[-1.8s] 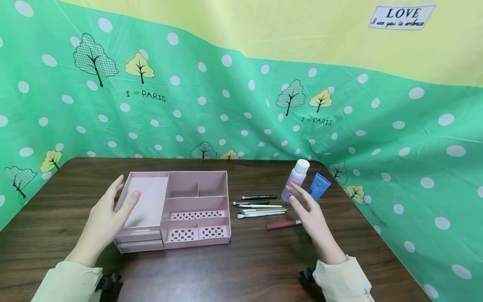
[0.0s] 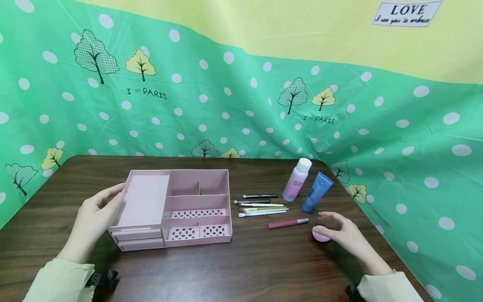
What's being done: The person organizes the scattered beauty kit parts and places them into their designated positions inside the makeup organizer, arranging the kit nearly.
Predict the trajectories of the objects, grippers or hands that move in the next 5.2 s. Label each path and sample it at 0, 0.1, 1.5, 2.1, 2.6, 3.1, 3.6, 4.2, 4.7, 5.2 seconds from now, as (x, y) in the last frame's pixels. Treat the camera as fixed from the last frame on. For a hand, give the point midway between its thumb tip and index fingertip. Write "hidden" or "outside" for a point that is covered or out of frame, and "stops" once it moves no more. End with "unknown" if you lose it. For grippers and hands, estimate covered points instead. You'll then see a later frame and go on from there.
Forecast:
pink makeup sponge: (321, 234) (321, 234) (321, 237) (312, 228) (300, 224) (290, 221) (279, 217) (265, 213) (254, 211) (240, 211)
right hand: (326, 221) (326, 224) (325, 239) (315, 229) (304, 223) (294, 221) (284, 218) (269, 215) (258, 212) (244, 212)

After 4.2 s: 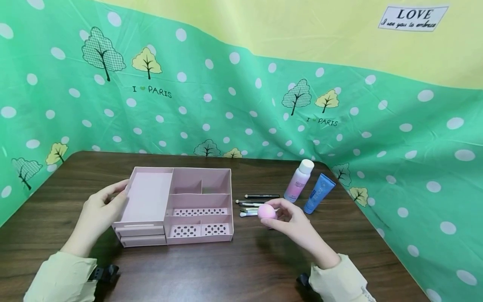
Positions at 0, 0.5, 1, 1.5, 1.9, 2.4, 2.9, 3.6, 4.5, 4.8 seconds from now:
pink makeup sponge: (267, 213) (256, 210) (242, 210) (227, 212) (218, 212) (203, 217) (190, 224) (186, 227) stops
right hand: (271, 215) (260, 212) (246, 212) (231, 215) (220, 216) (205, 221) (192, 228) (189, 230) (189, 232) (194, 231)

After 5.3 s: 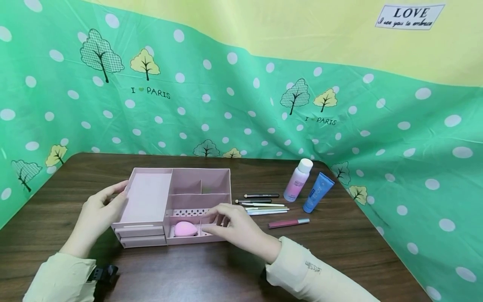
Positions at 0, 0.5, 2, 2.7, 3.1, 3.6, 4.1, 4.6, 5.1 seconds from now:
dark pink lip gloss tube: (289, 223) (289, 223) (289, 223) (289, 223) (289, 223) (285, 222) (285, 223) (283, 222) (278, 220)
right hand: (210, 225) (236, 219) (289, 211) (293, 214) (292, 219) (291, 224) (290, 225) (289, 225) (284, 223)

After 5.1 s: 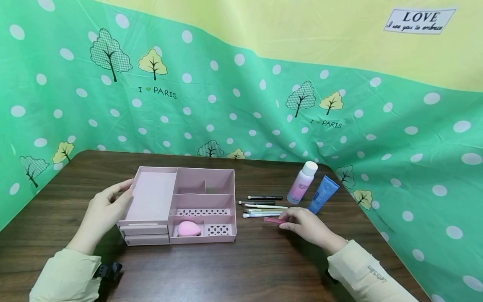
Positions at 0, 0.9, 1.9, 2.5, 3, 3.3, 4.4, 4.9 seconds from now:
dark pink lip gloss tube: (283, 222) (268, 217) (241, 201) (218, 198) (204, 200) (198, 203) (196, 214) hidden
right hand: (287, 225) (272, 221) (245, 205) (224, 203) (210, 204) (205, 206) (204, 211) (205, 205)

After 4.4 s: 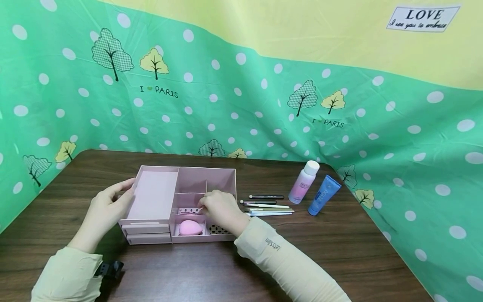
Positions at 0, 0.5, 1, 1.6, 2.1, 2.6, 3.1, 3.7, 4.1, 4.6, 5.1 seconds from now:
right hand: (206, 211) (206, 204) (218, 194) (249, 183) (286, 174) (317, 173) (339, 175) (340, 183) (337, 190) (333, 194) (331, 195)

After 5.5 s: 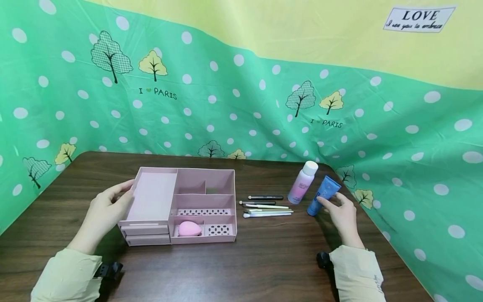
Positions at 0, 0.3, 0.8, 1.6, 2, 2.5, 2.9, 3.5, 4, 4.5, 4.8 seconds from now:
blue cosmetic tube: (324, 195) (325, 194) (323, 189) (317, 182) (313, 181) (301, 178) (290, 177) (273, 175) (257, 170) (243, 167) (235, 165)
right hand: (331, 195) (333, 192) (330, 188) (323, 182) (319, 180) (306, 178) (296, 179) (279, 177) (263, 172) (249, 169) (240, 167)

